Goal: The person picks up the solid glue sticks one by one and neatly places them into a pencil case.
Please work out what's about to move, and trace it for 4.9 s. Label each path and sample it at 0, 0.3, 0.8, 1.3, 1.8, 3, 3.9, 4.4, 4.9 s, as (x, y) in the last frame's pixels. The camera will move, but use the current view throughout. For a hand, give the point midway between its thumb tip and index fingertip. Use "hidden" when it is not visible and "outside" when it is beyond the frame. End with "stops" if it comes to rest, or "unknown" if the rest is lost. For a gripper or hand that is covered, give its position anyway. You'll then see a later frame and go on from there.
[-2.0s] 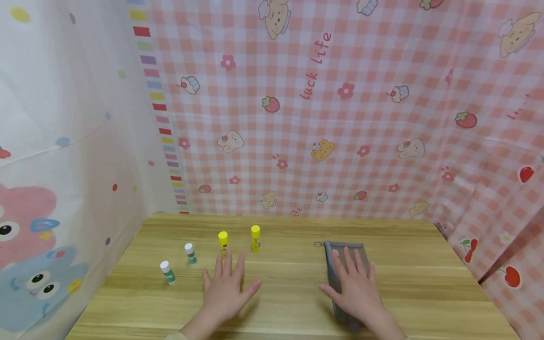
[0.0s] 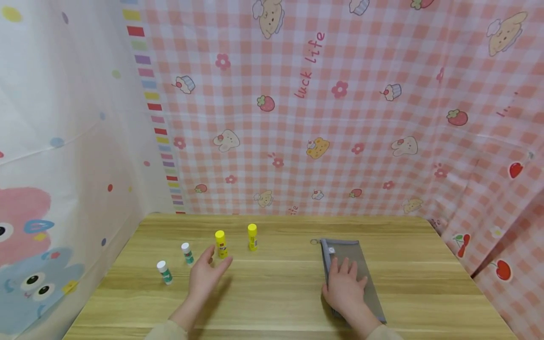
yellow glue stick: (221, 244) (221, 244) (221, 244) (221, 242) (222, 243) (225, 248) (245, 259) (270, 266) (291, 270)
left hand: (222, 248) (223, 245) (223, 240) (222, 237) (222, 237) (224, 239) (246, 247) (270, 253) (290, 258)

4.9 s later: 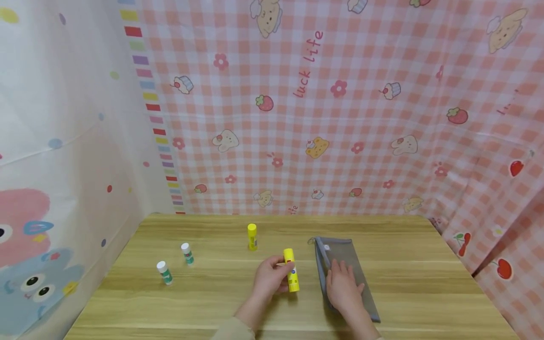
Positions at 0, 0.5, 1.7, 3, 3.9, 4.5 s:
yellow glue stick: (291, 270) (308, 273) (321, 277) (346, 263) stops
left hand: (290, 258) (307, 261) (319, 264) (318, 262) (292, 243) (270, 237)

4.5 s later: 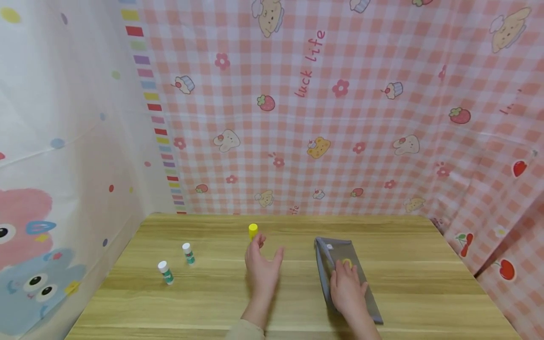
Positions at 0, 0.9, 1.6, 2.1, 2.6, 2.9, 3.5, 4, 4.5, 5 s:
yellow glue stick: (253, 232) (253, 232) (253, 232) (254, 235) (254, 235) (254, 234) (255, 235) (260, 238) (269, 243) (284, 249)
left hand: (271, 237) (254, 232) (253, 231) (253, 229) (254, 230) (254, 231) (256, 232) (261, 234) (269, 236) (282, 239)

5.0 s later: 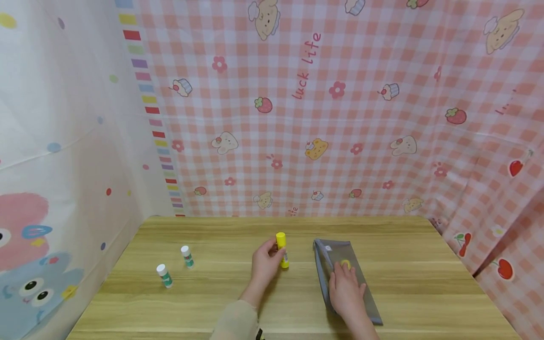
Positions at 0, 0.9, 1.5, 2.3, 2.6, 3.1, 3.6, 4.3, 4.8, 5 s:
yellow glue stick: (282, 250) (307, 266) (317, 274) (323, 279) hidden hidden hidden hidden hidden hidden
left hand: (281, 241) (305, 255) (316, 262) (320, 265) (320, 263) (320, 263) (320, 260) (311, 258) (296, 256) (285, 253)

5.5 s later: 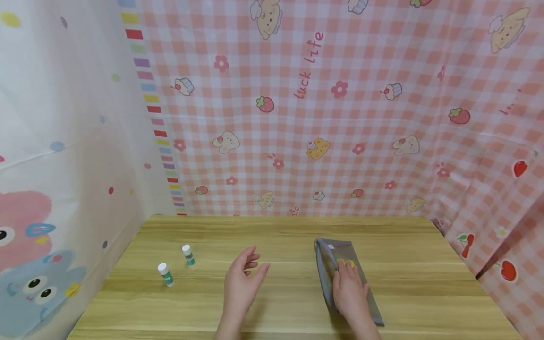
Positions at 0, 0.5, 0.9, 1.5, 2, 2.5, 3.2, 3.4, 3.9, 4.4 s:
left hand: (262, 251) (235, 251) (220, 254) (192, 257) (164, 263) stops

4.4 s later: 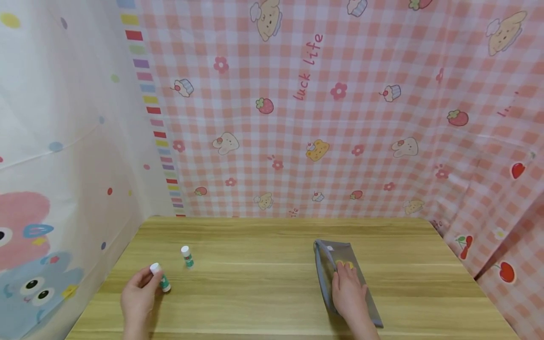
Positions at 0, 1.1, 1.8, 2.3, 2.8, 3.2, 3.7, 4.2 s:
green and white glue stick: (161, 278) (172, 275) (204, 277) (222, 277) (241, 274) (262, 277) (286, 282) (304, 282)
left hand: (162, 265) (172, 262) (203, 262) (221, 262) (240, 260) (260, 261) (283, 266) (301, 266)

